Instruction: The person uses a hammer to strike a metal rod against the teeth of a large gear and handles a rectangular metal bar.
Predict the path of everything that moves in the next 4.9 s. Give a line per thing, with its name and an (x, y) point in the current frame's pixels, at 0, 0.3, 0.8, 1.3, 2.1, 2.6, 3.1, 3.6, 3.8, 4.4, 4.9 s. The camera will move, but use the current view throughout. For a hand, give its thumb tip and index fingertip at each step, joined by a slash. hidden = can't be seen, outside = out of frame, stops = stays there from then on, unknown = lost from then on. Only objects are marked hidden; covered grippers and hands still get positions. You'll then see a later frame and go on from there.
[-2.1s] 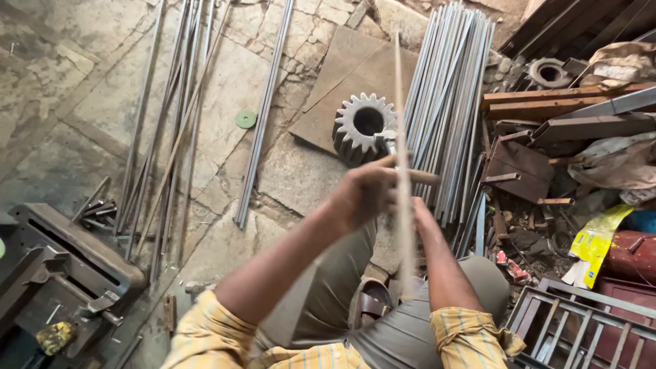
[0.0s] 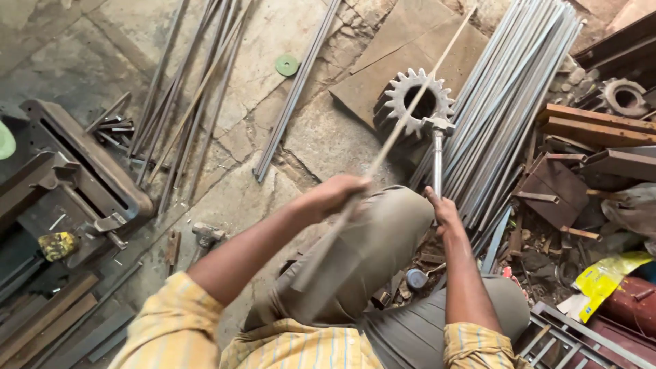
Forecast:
steel-handled hammer: (438, 156) (443, 149) (463, 96) (460, 80) (438, 151) (443, 155) (444, 153) (442, 153) (441, 153) (453, 140) (436, 122)
long square metal rod: (395, 133) (389, 110) (363, 140) (331, 166) (375, 138) (581, 154) (598, 166) (602, 167) (546, 150) (391, 120) (397, 118)
left hand: (369, 181)/(362, 198) (302, 212)/(295, 218) (254, 254)/(248, 253) (214, 293)/(208, 288) (320, 202)/(319, 214) (591, 280)/(619, 244) (618, 264)/(633, 302) (622, 253)/(613, 309) (526, 236)/(548, 261) (342, 178)/(340, 188) (368, 152)/(363, 163)
right hand: (426, 187)/(424, 198) (435, 181)/(431, 197) (444, 146)/(444, 146) (449, 133)/(445, 133) (442, 181)/(440, 191) (444, 184)/(438, 194) (444, 186)/(437, 196) (441, 187)/(434, 195) (435, 186)/(427, 198) (452, 175)/(436, 187) (439, 151)/(432, 162)

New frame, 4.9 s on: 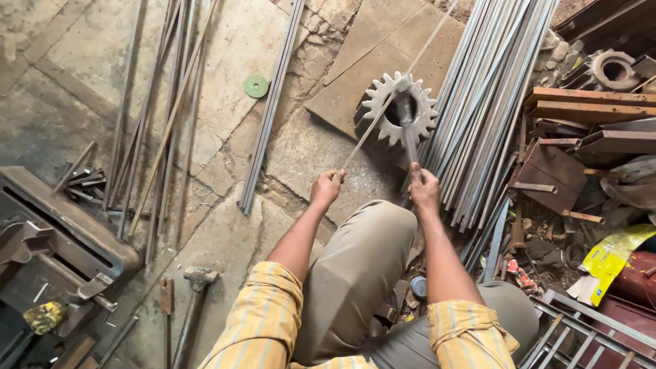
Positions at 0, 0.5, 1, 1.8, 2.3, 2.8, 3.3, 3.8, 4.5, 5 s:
steel-handled hammer: (409, 133) (414, 159) (412, 168) (408, 165) (412, 164) (434, 134) (425, 111) (422, 134) (410, 162) (416, 159)
long square metal rod: (369, 131) (366, 122) (436, 168) (558, 168) (370, 145) (344, 144) (320, 188) (307, 200) (378, 161) (579, 217)
left hand: (343, 172)/(341, 182) (309, 215)/(298, 214) (403, 256)/(411, 269) (560, 230)/(587, 267) (370, 146)/(372, 156) (258, 255)/(261, 256) (236, 295)/(236, 295) (220, 321)/(223, 319) (339, 220)/(341, 227) (580, 313)/(616, 315)
right hand: (417, 164)/(411, 174) (415, 195)/(414, 211) (411, 199)/(409, 214) (413, 200)/(408, 213) (413, 200)/(409, 212) (433, 179)/(418, 192) (427, 149)/(418, 166) (419, 165)/(411, 182) (420, 189)/(425, 197) (427, 192)/(420, 207)

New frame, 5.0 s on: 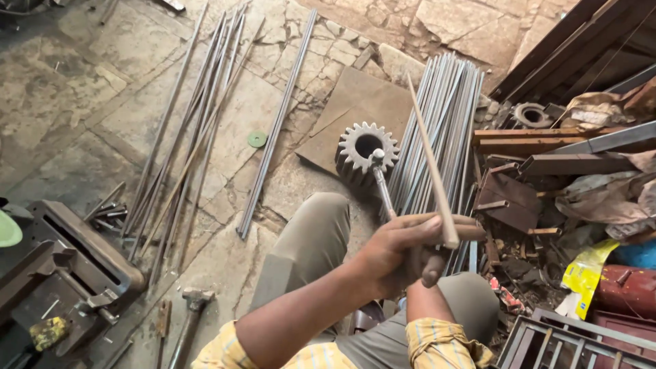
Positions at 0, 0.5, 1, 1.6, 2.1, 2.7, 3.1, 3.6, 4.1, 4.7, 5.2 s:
steel-handled hammer: (382, 186) (381, 188) (379, 187) (380, 193) (386, 183) (373, 146) (368, 163) (375, 182) stops
long square metal rod: (428, 154) (439, 157) (420, 156) (299, 197) (291, 201) (249, 234) (230, 264) (214, 280) (177, 171) (204, 145) (204, 145)
long square metal rod: (280, 123) (280, 123) (280, 123) (280, 123) (280, 123) (280, 123) (280, 123) (280, 123) (280, 123) (280, 123) (226, 78)
left hand: (437, 212)/(470, 221) (462, 211)/(483, 237) (439, 207)/(476, 222) (234, 292)/(226, 305) (283, 223)/(281, 228) (251, 247)/(247, 251) (227, 287)/(224, 287) (224, 276)/(221, 281) (207, 167)/(199, 159) (250, 193)/(237, 187) (242, 184)/(240, 188)
right hand: (394, 212)/(391, 228) (390, 211)/(388, 229) (389, 215)/(386, 230) (389, 219)/(384, 236) (389, 211)/(388, 227) (381, 174)/(377, 188) (376, 187)/(375, 202) (381, 207)/(379, 223) (382, 207)/(381, 222) (376, 208)/(374, 223) (379, 214)/(378, 224)

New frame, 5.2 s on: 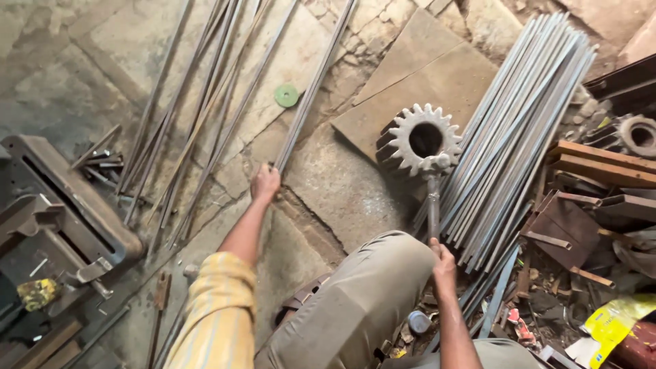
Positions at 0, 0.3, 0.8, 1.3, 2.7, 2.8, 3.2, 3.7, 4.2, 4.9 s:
steel-handled hammer: (434, 202) (437, 209) (435, 202) (440, 199) (441, 206) (438, 210) (495, 187) (463, 168) (446, 177) (445, 209)
long square metal rod: (316, 84) (381, 124) outside (606, 310) (509, 343) outside (435, 201) (428, 174) (430, 167) (537, 307)
left hand: (276, 165)/(272, 168) (280, 195)/(277, 204) (317, 255)/(319, 261) outside/(591, 324) (377, 294)/(379, 303) (324, 281)/(320, 298) (331, 235)/(329, 245) (342, 225)/(339, 230) (365, 204)/(361, 212) (391, 297)/(391, 301)
right hand: (434, 243)/(427, 251) (434, 242)/(426, 253) (433, 236)/(424, 246) (441, 239)/(429, 248) (439, 241)/(427, 259) (436, 242)/(426, 260) (479, 248)/(455, 248) (455, 213)/(438, 228) (444, 211)/(432, 233) (441, 241)/(431, 264)

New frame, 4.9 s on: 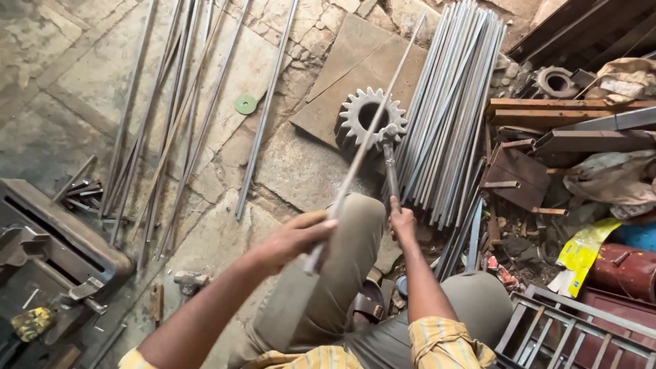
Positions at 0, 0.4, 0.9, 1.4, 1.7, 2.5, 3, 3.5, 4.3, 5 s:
steel-handled hammer: (391, 167) (390, 166) (390, 165) (395, 170) (403, 144) (393, 113) (393, 156) (392, 162) stops
long square metal rod: (367, 141) (451, 126) (459, 128) (338, 144) (310, 170) (285, 209) (308, 185) (322, 180) outside (298, 196)
left hand: (330, 227)/(334, 234) (457, 181)/(473, 207) (463, 163)/(486, 197) (316, 174)/(316, 182) (288, 199)/(285, 201) (247, 261)/(242, 264) (237, 292)/(231, 289) (300, 228)/(299, 224) outside (329, 172)/(345, 139)
right hand: (393, 197)/(391, 220) (396, 200)/(392, 222) (394, 204)/(389, 223) (398, 199)/(389, 219) (404, 187)/(394, 202) (393, 154)/(390, 171) (398, 185)/(397, 209) (395, 187)/(394, 208) (390, 183)/(388, 206) (389, 185)/(388, 207)

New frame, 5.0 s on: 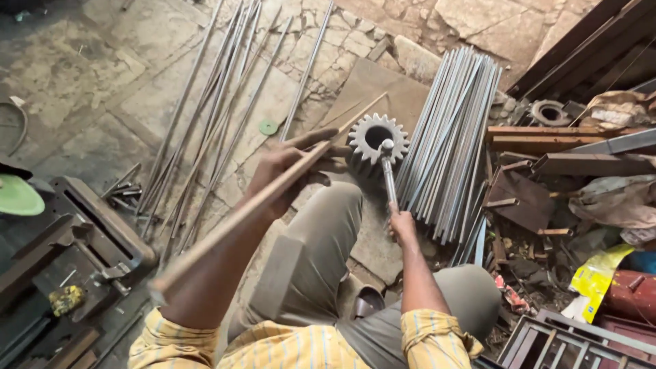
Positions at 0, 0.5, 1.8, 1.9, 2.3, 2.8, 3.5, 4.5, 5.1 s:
steel-handled hammer: (390, 177) (386, 176) (381, 179) (382, 182) (390, 179) (397, 170) (406, 180) (446, 114) (436, 109)
long square metal rod: (292, 174) (347, 214) (435, 188) (425, 189) (301, 198) (281, 253) (310, 213) (312, 216) (308, 221)
left hand: (316, 153)/(333, 132) (365, 206)/(369, 190) (422, 170)/(440, 193) (414, 173)/(432, 192) (275, 230)/(271, 242) (235, 315)/(232, 307) (319, 209)/(314, 210) (322, 206)/(318, 218) (319, 214)/(308, 223)
right hand: (391, 200)/(390, 221) (390, 200)/(389, 219) (384, 209)/(387, 222) (383, 212)/(385, 216) (399, 203)/(390, 222) (394, 199)/(391, 217) (404, 215)/(409, 217) (442, 153)/(452, 153) (441, 148)/(452, 146)

